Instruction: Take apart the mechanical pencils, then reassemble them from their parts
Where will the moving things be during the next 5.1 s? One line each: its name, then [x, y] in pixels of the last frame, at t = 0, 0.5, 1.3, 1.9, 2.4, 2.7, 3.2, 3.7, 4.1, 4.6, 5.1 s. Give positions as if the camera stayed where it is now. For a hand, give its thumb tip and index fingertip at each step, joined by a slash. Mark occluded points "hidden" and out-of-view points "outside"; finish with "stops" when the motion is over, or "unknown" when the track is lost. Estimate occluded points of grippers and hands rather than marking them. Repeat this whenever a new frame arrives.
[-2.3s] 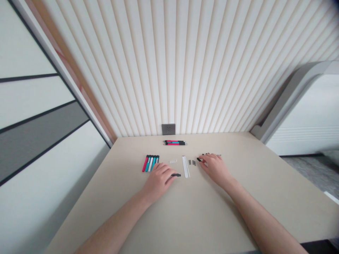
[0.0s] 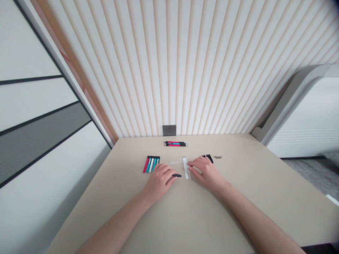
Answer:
silver pencil tip: hidden [172, 170] [174, 172] [176, 174] [176, 172] [175, 171] [179, 177] [180, 177] [181, 177] stops
left hand: [177, 178]/[177, 177] [176, 177]/[176, 170] [175, 175]/[177, 173] [176, 176]/[176, 177] [176, 176]/[178, 175] [177, 173]/[179, 172] [183, 180]/[178, 183] [182, 181]/[181, 183] stops
right hand: [190, 169]/[187, 167] [181, 180]/[182, 183] [185, 174]/[184, 176] [186, 174]/[184, 178] [186, 173]/[185, 179] [183, 176]/[182, 181] [180, 181]/[180, 179] [182, 178]/[182, 182] [180, 181]/[182, 178] [181, 179]/[182, 177] [183, 177]/[179, 175]

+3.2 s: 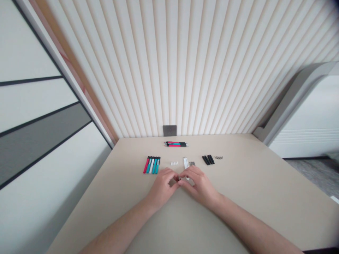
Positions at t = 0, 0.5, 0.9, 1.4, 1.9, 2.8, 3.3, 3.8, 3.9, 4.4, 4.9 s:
black pencil grip: [179, 179] [178, 179] [179, 180] [179, 180] [179, 180] [180, 179] [179, 178] [179, 177] [178, 175] [181, 181] [206, 159]
silver pencil tip: [180, 179] [180, 178] [182, 178] [181, 177] [182, 176] [214, 161] [225, 157] [222, 157] [222, 157] [224, 158] hidden
left hand: [183, 181]/[179, 184] [183, 182]/[181, 184] [184, 182]/[183, 185] [184, 182]/[183, 185] [183, 183]/[183, 183] [182, 181]/[186, 180] [181, 181]/[183, 181] [181, 181]/[183, 179] [181, 179]/[182, 177] [183, 180]/[183, 177] [179, 178]/[180, 183]
right hand: [180, 182]/[180, 181] [182, 179]/[182, 183] [180, 182]/[182, 179] [181, 180]/[182, 178] [184, 178]/[179, 176] [195, 167]/[190, 167] [227, 158]/[225, 151] [224, 157]/[224, 149] [223, 156]/[224, 149] [181, 190]/[178, 174] [206, 163]/[204, 154]

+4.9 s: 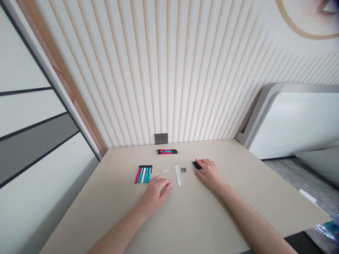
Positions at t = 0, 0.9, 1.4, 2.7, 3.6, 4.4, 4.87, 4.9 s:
pink mechanical pencil barrel: [165, 153] [165, 153] [165, 153] [165, 154] [167, 175] [168, 175] [166, 173] [166, 173]
left hand: [172, 185]/[173, 190] [172, 187]/[173, 191] [172, 186]/[172, 191] [159, 176]/[162, 172] [162, 179]/[163, 178] [161, 178]/[162, 178] stops
right hand: [197, 169]/[194, 160] [193, 169]/[190, 163] [192, 170]/[189, 163] [178, 153]/[177, 153] [184, 171]/[182, 172] [184, 172]/[186, 182] [185, 171]/[182, 172] [185, 171]/[182, 172]

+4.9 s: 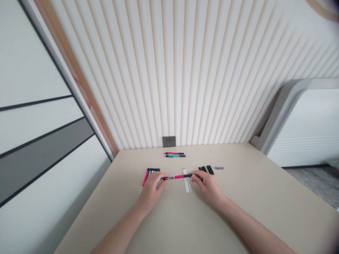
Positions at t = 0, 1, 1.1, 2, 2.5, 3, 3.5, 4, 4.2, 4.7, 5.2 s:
pink mechanical pencil barrel: [173, 178] [173, 178] [173, 179] [174, 179] [174, 178] [173, 176] [173, 176] [174, 179] [174, 178] [178, 183] [178, 183]
black pencil grip with tip and white lead tube: [188, 176] [188, 175] [189, 176] [188, 178] [189, 174] [200, 165] [203, 164] [198, 175] [196, 176] [195, 178] [199, 173]
left hand: [167, 180]/[168, 179] [166, 181]/[169, 179] [167, 181]/[169, 179] [169, 182]/[170, 181] [169, 181]/[169, 182] [168, 181]/[169, 181] [168, 180]/[169, 180] [168, 182]/[170, 180] [168, 181]/[169, 179] [172, 187]/[173, 187] [173, 187]/[174, 187]
right hand: [193, 176]/[190, 177] [193, 174]/[190, 173] [194, 174]/[189, 176] [195, 171]/[190, 179] [194, 173]/[192, 173] [207, 163]/[204, 163] [209, 161]/[206, 160] [195, 172]/[194, 170] [191, 179]/[190, 177] [190, 183]/[188, 179] [194, 174]/[193, 177]

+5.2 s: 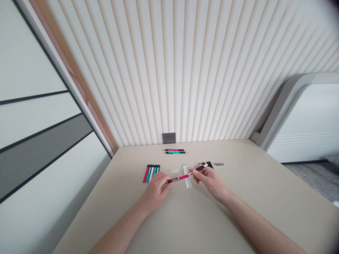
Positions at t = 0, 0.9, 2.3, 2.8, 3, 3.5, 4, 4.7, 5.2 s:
pink mechanical pencil barrel: [177, 179] [177, 179] [166, 170] [173, 183] [173, 181] [176, 180] [167, 174] [136, 173] [141, 167]
black pencil grip with tip and white lead tube: [199, 169] [192, 175] [195, 173] [190, 180] [189, 183] [189, 179] stops
left hand: [173, 183]/[174, 183] [171, 181]/[172, 179] [163, 172]/[162, 170] [170, 179]/[169, 181] [171, 178]/[170, 180] [172, 182]/[174, 181] [163, 173]/[163, 172] [139, 166]/[139, 165] [142, 166]/[145, 166]
right hand: [194, 170]/[193, 173] [187, 178]/[189, 186] [191, 175]/[199, 182] [189, 183]/[196, 189] [187, 186]/[193, 193] [186, 182]/[188, 188] [185, 184]/[186, 188] [188, 181]/[192, 187] [188, 182]/[193, 189]

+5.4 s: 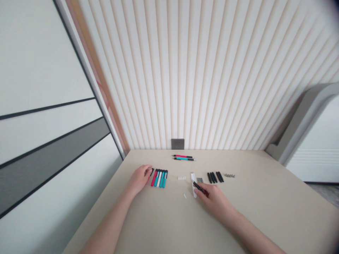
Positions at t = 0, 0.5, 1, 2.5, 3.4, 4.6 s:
black pencil grip with tip and white lead tube: [199, 187] [199, 188] [204, 181] [203, 182] [204, 182] [189, 187]
small white plastic pencil part: [185, 196] [185, 196] hidden [176, 176] [177, 177] hidden
left hand: [151, 170]/[154, 168] [153, 170]/[154, 171] [186, 198]/[186, 199] [172, 175]/[176, 176] [174, 178]/[178, 176] [185, 184]/[185, 186]
right hand: [196, 190]/[201, 198] [196, 190]/[201, 198] [201, 183]/[202, 190] [200, 184]/[202, 191] [201, 183]/[203, 190] [190, 195]/[184, 182]

